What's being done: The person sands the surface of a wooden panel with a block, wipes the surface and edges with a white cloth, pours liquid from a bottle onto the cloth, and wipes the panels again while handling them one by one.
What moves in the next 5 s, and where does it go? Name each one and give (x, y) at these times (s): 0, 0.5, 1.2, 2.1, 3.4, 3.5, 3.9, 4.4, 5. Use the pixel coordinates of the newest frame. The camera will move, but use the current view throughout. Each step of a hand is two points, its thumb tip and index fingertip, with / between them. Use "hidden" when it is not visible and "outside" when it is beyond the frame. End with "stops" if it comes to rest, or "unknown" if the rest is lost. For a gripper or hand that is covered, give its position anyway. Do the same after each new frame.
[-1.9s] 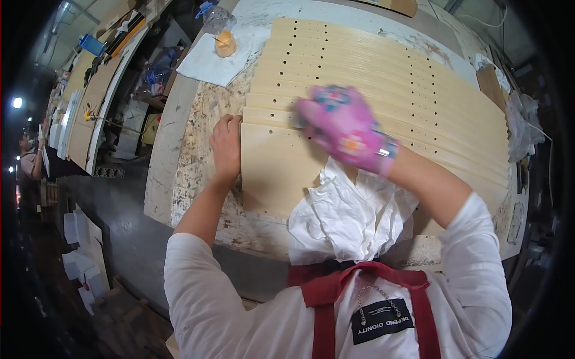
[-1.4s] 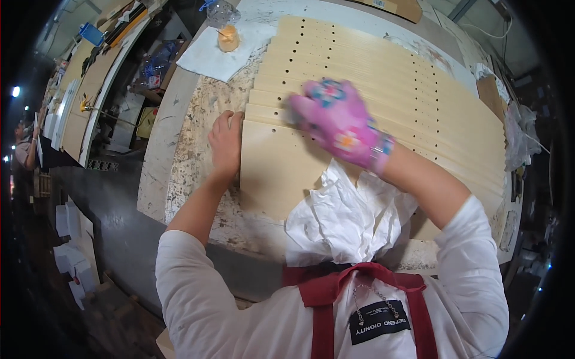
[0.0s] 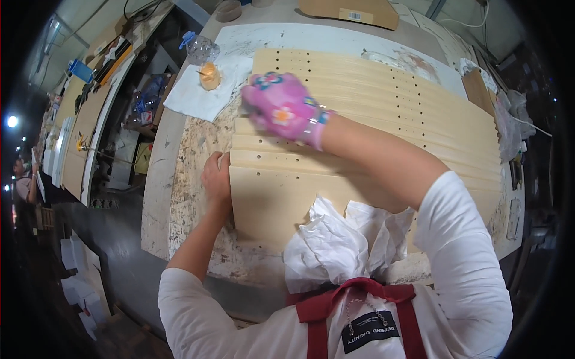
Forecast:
yellow and grey sanding block: (245, 106) (258, 84) (256, 57) hidden (453, 90) (463, 99) (489, 133) (377, 113) (266, 118)
left hand: (234, 168)/(226, 152) (236, 172)/(229, 154) (232, 176)/(230, 158) (232, 173)/(223, 160) (217, 185)/(206, 169) (217, 189)/(207, 170) (221, 186)/(208, 167) (228, 176)/(219, 164) (236, 174)/(223, 158)
right hand: (258, 117)/(256, 107) (273, 92)/(269, 88) (265, 65)/(262, 57) (354, 88)/(352, 81) (448, 89)/(449, 86) (397, 108)/(395, 94) (486, 132)/(491, 128) (390, 126)/(386, 108) (296, 113)/(293, 108)

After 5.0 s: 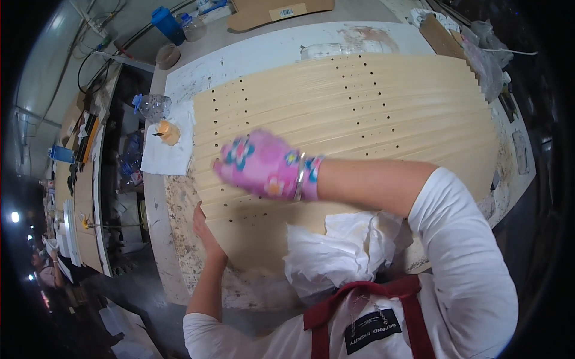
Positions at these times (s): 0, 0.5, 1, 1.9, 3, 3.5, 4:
yellow and grey sanding block: (219, 167) (259, 86) (269, 84) hidden hidden (499, 123) (485, 155)
white wiping cloth: (343, 251) (343, 251) (343, 251) (343, 251) (343, 251) (344, 239) (329, 249)
left hand: (224, 213)/(209, 202) (226, 213)/(207, 202) (228, 215)/(206, 202) (227, 213)/(213, 201) (199, 213)/(183, 204) (339, 283)/(340, 262) (349, 262)/(348, 248)
right hand: (244, 151)/(242, 146) (273, 93)/(275, 91) (273, 87)/(271, 81) (235, 164)/(233, 155) (412, 94)/(409, 88) (506, 124)/(500, 117) (486, 146)/(471, 132)

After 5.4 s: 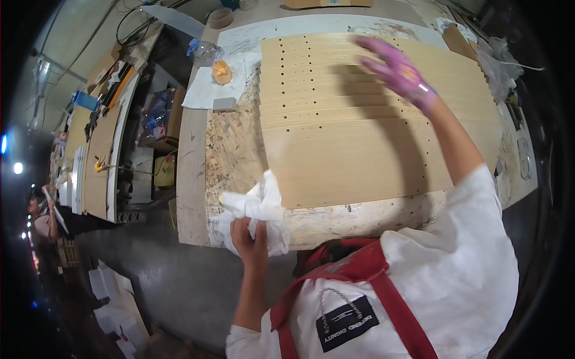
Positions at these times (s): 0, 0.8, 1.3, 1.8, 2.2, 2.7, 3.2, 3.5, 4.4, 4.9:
white wiping cloth: (255, 214) (246, 121) (293, 106) (308, 106) (296, 101) (341, 102) (420, 95) (430, 102) (352, 89) (298, 92)
left hand: (266, 221)/(256, 215) (252, 92)/(241, 96) (302, 88)/(297, 85) (333, 85)/(331, 82) (316, 83)/(313, 82) (364, 83)/(361, 78) (428, 95)/(416, 73) (275, 133)/(245, 115) (286, 134)/(268, 119) (275, 135)/(255, 121)
right hand: (346, 62)/(345, 41) (438, 108)/(439, 94) (430, 96)/(433, 79) (430, 94)/(431, 79) (429, 94)/(431, 79) (429, 94)/(432, 79) (438, 91)/(432, 76) (435, 99)/(429, 84) (343, 99)/(334, 95) (288, 104)/(284, 96)

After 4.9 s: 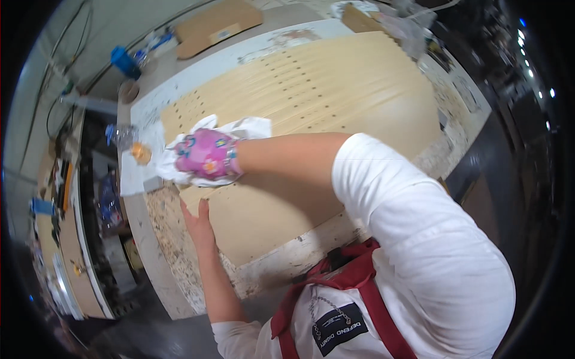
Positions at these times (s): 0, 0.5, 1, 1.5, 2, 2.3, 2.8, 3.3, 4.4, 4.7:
white wiping cloth: (207, 151) (424, 100) (445, 120) (444, 110) (430, 116) (454, 113) (463, 124) (461, 124) (467, 73) (426, 23)
clear bottle with white cap: hidden hidden (424, 44) (424, 44) (424, 44) (424, 44) (424, 44) (424, 44) (424, 44) (410, 55)
left hand: (203, 200)/(184, 191) (267, 174)/(260, 158) (429, 97)/(423, 97) (440, 105)/(433, 95) (405, 97)/(396, 73) (446, 103)/(441, 101) (475, 108)/(465, 111) (457, 87)/(453, 92) (424, 59)/(420, 60) (411, 52)/(397, 46)
right hand: (200, 170)/(195, 163) (439, 74)/(428, 75) (464, 123)/(455, 116) (452, 101)/(444, 94) (471, 91)/(460, 85) (471, 101)/(458, 93) (471, 120)/(460, 98) (469, 113)/(451, 107) (472, 77)/(468, 70) (423, 35)/(421, 19)

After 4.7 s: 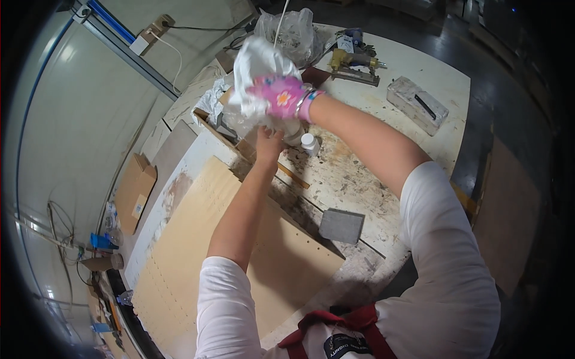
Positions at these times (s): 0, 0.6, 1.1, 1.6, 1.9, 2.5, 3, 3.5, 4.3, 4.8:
white wiping cloth: (259, 76) (251, 105) (298, 160) (369, 231) (365, 237) (359, 248) (360, 246) (363, 248) (370, 250) (368, 246)
clear bottle with white cap: (287, 128) (289, 164) (292, 221) (333, 266) (305, 254) (301, 262) (306, 287) (298, 274) (312, 267) (317, 255)
left hand: (283, 128)/(268, 124) (297, 133)/(270, 124) (298, 240)/(283, 183) (321, 284)/(318, 244) (302, 267)/(313, 235) (296, 265)/(319, 238) (304, 289)/(323, 261) (297, 275)/(315, 251) (313, 271)/(331, 242) (314, 261)/(330, 234)
right hand: (267, 103)/(246, 82) (262, 118)/(245, 96) (303, 202)/(293, 133) (390, 217)/(369, 207) (389, 222)/(362, 218) (388, 228)/(361, 224) (381, 227)/(358, 226) (392, 226)/(365, 225) (399, 227)/(371, 224) (396, 223)/(368, 221)

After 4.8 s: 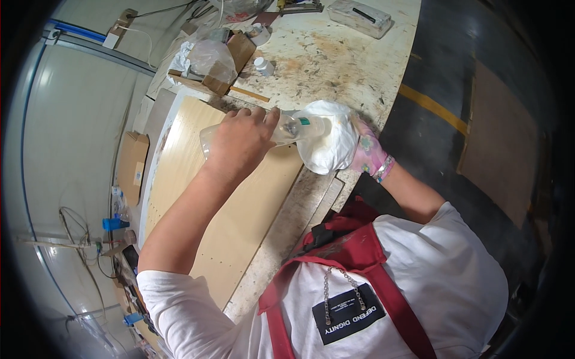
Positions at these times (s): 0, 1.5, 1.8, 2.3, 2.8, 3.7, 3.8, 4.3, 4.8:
white wiping cloth: (328, 136) (356, 105) (345, 105) (179, 229) (166, 159) (189, 118) (183, 125) (200, 83) (175, 117)
clear bottle with white cap: (264, 133) (270, 64) (260, 68) stops
left hand: (267, 143)/(271, 113) (274, 68)/(255, 62) (247, 152)/(223, 130) (236, 266)/(230, 255) (240, 264)/(234, 253) (242, 263)/(237, 253) (242, 263)/(236, 253) (220, 278)/(215, 268) (222, 277)/(217, 268)
right hand: (349, 110)/(321, 113) (380, 85)/(357, 89) (370, 99)/(354, 81) (197, 256)/(180, 244) (181, 177)/(165, 174) (187, 137)/(192, 121) (183, 153)/(187, 131) (188, 104)/(199, 84) (173, 145)/(177, 121)

